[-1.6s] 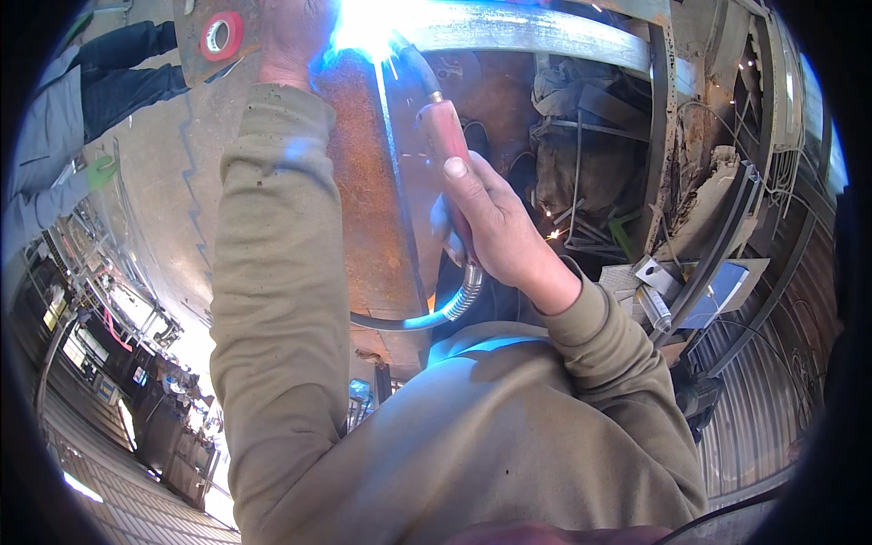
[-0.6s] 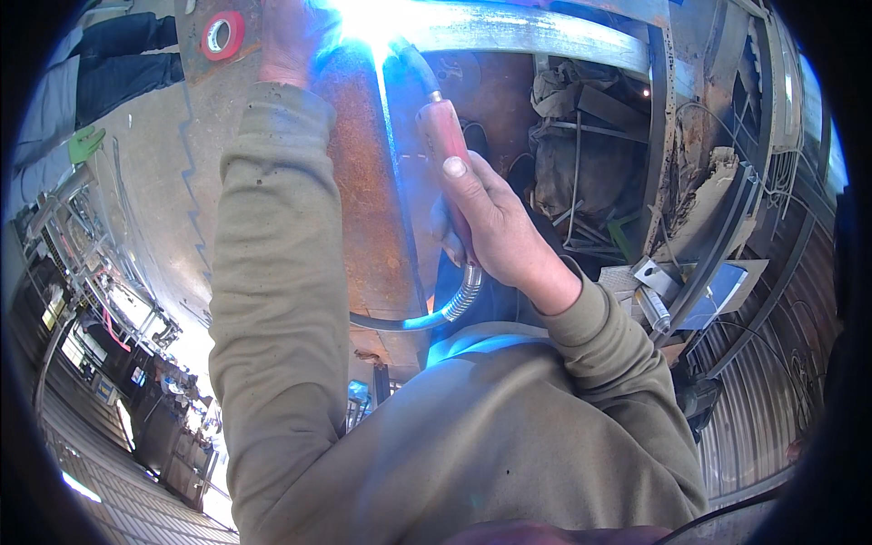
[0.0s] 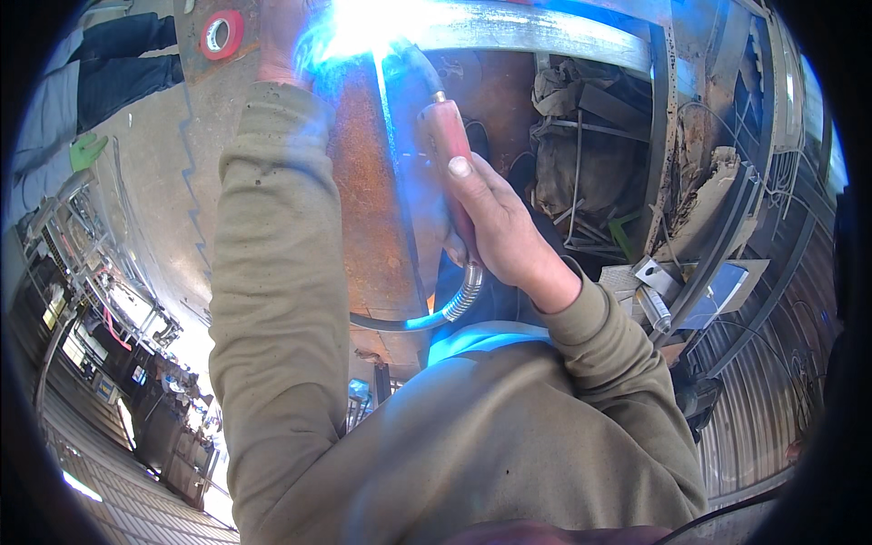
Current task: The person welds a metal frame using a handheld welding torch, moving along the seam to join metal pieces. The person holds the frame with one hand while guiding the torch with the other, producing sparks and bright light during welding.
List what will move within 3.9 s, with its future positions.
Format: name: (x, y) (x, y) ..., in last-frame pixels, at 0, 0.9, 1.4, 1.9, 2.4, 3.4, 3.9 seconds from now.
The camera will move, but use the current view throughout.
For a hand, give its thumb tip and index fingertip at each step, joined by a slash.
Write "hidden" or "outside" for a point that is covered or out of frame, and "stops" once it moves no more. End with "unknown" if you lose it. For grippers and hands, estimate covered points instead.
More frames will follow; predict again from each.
red-handled welding torch: (448, 139) (447, 138) (447, 141) (447, 138) (450, 144) (452, 159) (448, 144)
right hand: (457, 155)/(428, 176) (456, 155)/(430, 175) (453, 160)/(429, 179) (453, 159)/(427, 170) (458, 162)/(430, 179) (455, 175)/(433, 189) (455, 165)/(430, 173)

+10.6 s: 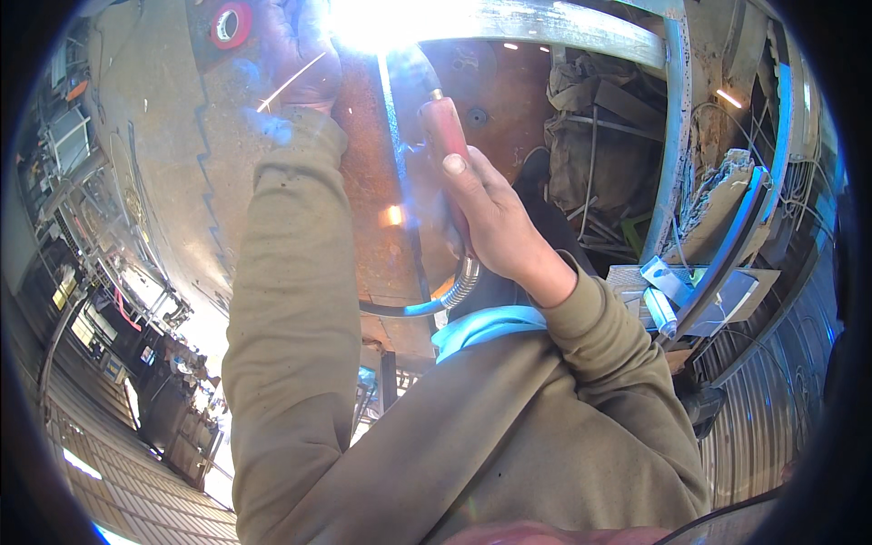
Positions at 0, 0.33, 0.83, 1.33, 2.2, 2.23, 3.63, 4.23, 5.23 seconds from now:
red-handled welding torch: (444, 135) (446, 134) (450, 145) (447, 143) (451, 143) (451, 143) (454, 152) (451, 145) (452, 140)
right hand: (451, 152)/(430, 171) (452, 156)/(434, 180) (456, 163)/(432, 174) (450, 161)/(429, 173) (456, 162)/(429, 171) (457, 163)/(429, 172) (460, 169)/(433, 182) (461, 163)/(433, 181) (459, 157)/(434, 180)

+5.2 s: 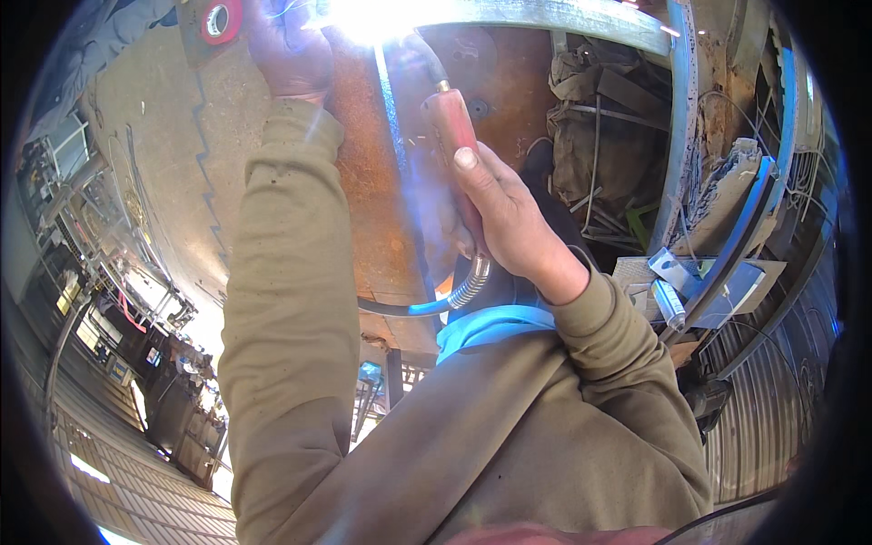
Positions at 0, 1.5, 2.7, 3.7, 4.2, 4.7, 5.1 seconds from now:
red-handled welding torch: (454, 128) (446, 135) (448, 136) (454, 154) stops
right hand: (461, 145)/(435, 171) (451, 155)/(428, 171) (455, 155)/(431, 174) (461, 175)/(434, 181) (460, 169)/(431, 171) stops

